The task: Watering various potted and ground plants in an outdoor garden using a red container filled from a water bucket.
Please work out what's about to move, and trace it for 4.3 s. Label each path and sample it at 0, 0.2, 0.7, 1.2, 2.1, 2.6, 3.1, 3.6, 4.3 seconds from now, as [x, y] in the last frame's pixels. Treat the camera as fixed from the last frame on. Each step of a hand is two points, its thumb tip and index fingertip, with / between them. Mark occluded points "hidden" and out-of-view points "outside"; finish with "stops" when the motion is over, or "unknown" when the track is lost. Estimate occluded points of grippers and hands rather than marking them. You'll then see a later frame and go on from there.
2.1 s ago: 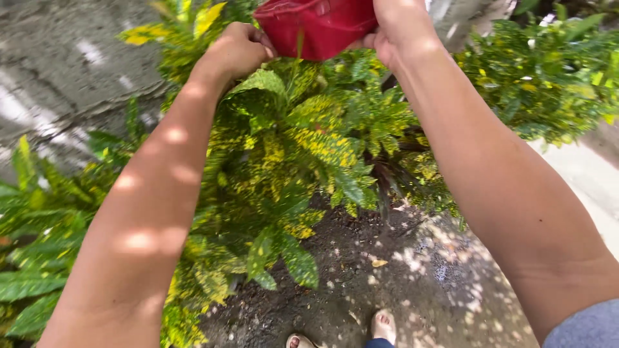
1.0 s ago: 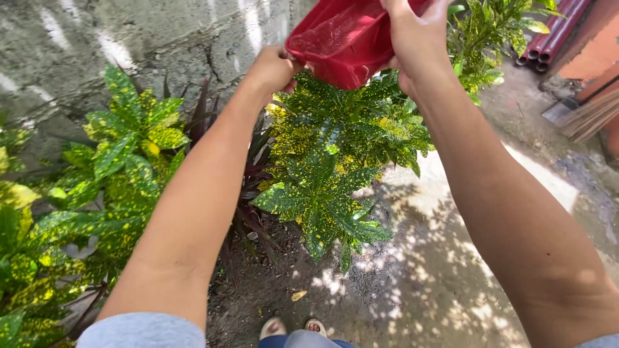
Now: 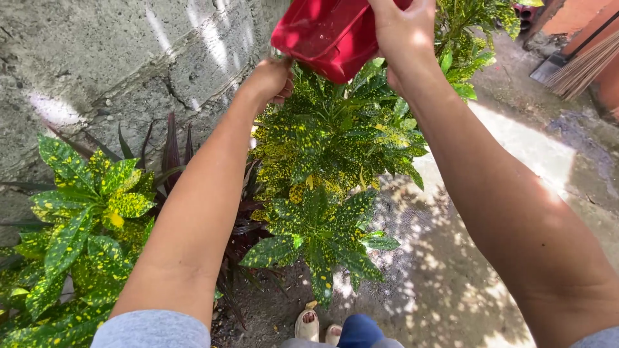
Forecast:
red rectangular plastic container: [331, 35] [334, 16] outside outside outside outside outside outside outside
left hand: [289, 53]/[290, 77] [286, 53]/[291, 57] outside/[338, 21] [385, 13]/[373, 19] [357, 18]/[341, 22] [329, 23]/[321, 18] [347, 28]/[340, 31] outside outside

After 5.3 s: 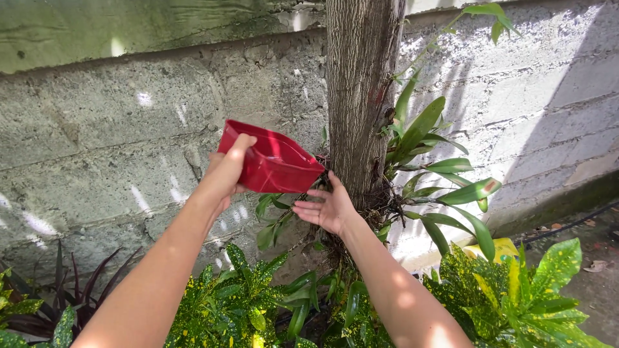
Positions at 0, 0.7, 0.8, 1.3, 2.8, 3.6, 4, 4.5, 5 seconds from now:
red rectangular plastic container: [272, 159] [310, 181] [313, 185] [325, 190] [269, 208] [134, 236] [85, 249] [43, 286] outside
left hand: [253, 140]/[248, 152] [308, 203]/[310, 193] [316, 197]/[320, 190] [317, 192]/[331, 194] [238, 226]/[251, 229] [179, 270]/[183, 268] [132, 273]/[140, 256] outside outside
right hand: [329, 175]/[309, 191] [367, 158]/[341, 189] [372, 162]/[343, 194] [382, 176]/[351, 205] [314, 215]/[303, 195] [166, 225]/[141, 201] [136, 250]/[93, 233] [86, 279]/[104, 251] outside

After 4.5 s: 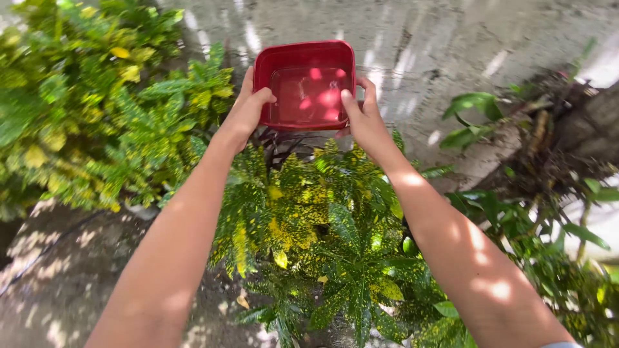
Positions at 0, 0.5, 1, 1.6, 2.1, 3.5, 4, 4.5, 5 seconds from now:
red rectangular plastic container: [305, 85] [107, 173] outside outside outside hidden hidden hidden outside
left hand: [271, 97]/[249, 67] [71, 226]/[15, 192] outside outside unknown
right hand: [342, 93]/[352, 76] [166, 154]/[159, 133] outside outside outside unknown

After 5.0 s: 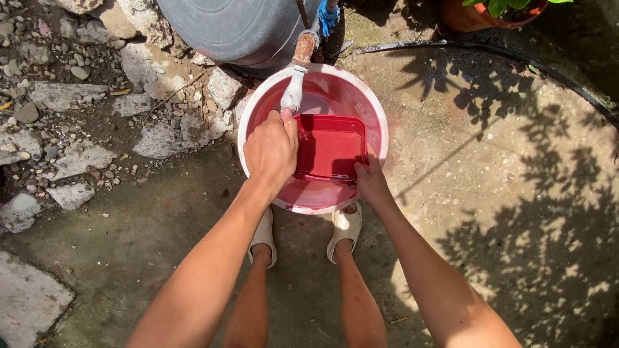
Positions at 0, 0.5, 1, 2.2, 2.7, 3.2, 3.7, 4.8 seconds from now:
red rectangular plastic container: [327, 149] [326, 157] [319, 162] [320, 162] [321, 158] [312, 132] [319, 146] outside
left hand: [290, 110]/[284, 129] [283, 111]/[296, 140] [282, 121]/[282, 145] [296, 117]/[284, 132] [293, 148]/[276, 148] [285, 141]/[288, 144] [288, 154]/[285, 145] outside
right hand: [358, 163]/[357, 157] [358, 169]/[367, 151] [350, 169]/[359, 152] [350, 166]/[359, 151] [351, 142]/[344, 154] [339, 137]/[343, 120] [348, 165]/[351, 137] outside/[450, 237]

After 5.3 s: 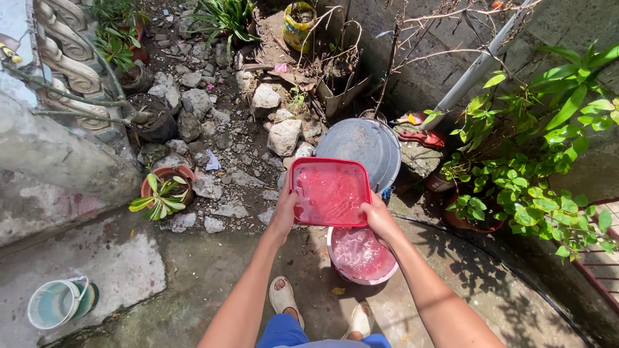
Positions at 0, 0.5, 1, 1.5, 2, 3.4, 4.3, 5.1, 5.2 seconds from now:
red rectangular plastic container: [330, 192] [262, 145] [220, 105] [151, 103] [112, 138] [150, 174] [145, 169] [138, 163] [136, 161]
left hand: [299, 197]/[291, 167] [220, 146]/[214, 121] [179, 110]/[175, 91] [114, 114]/[109, 99] [74, 140]/[82, 132] [134, 158]/[137, 166] [135, 164]/[142, 168] [100, 154]/[129, 158] [102, 156]/[128, 159]
right hand: [360, 209]/[355, 185] [297, 157]/[293, 143] [251, 116]/[248, 97] [186, 112]/[181, 80] [136, 142]/[145, 116] [166, 177]/[171, 157] [157, 172]/[165, 152] [153, 168]/[160, 149] [149, 166]/[158, 148]

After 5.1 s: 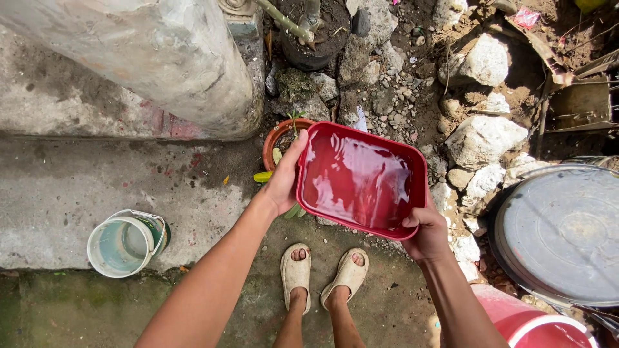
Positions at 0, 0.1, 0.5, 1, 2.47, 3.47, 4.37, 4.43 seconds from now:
red rectangular plastic container: [362, 180] [362, 174] [356, 165] [386, 143] outside outside outside outside
left hand: [302, 134]/[328, 143] [310, 145]/[327, 145] [306, 159]/[312, 125] [344, 122]/[351, 102] outside outside outside outside
right hand: [409, 224]/[404, 161] [407, 218]/[403, 157] [399, 184]/[391, 159] [440, 164]/[406, 147] outside outside outside outside

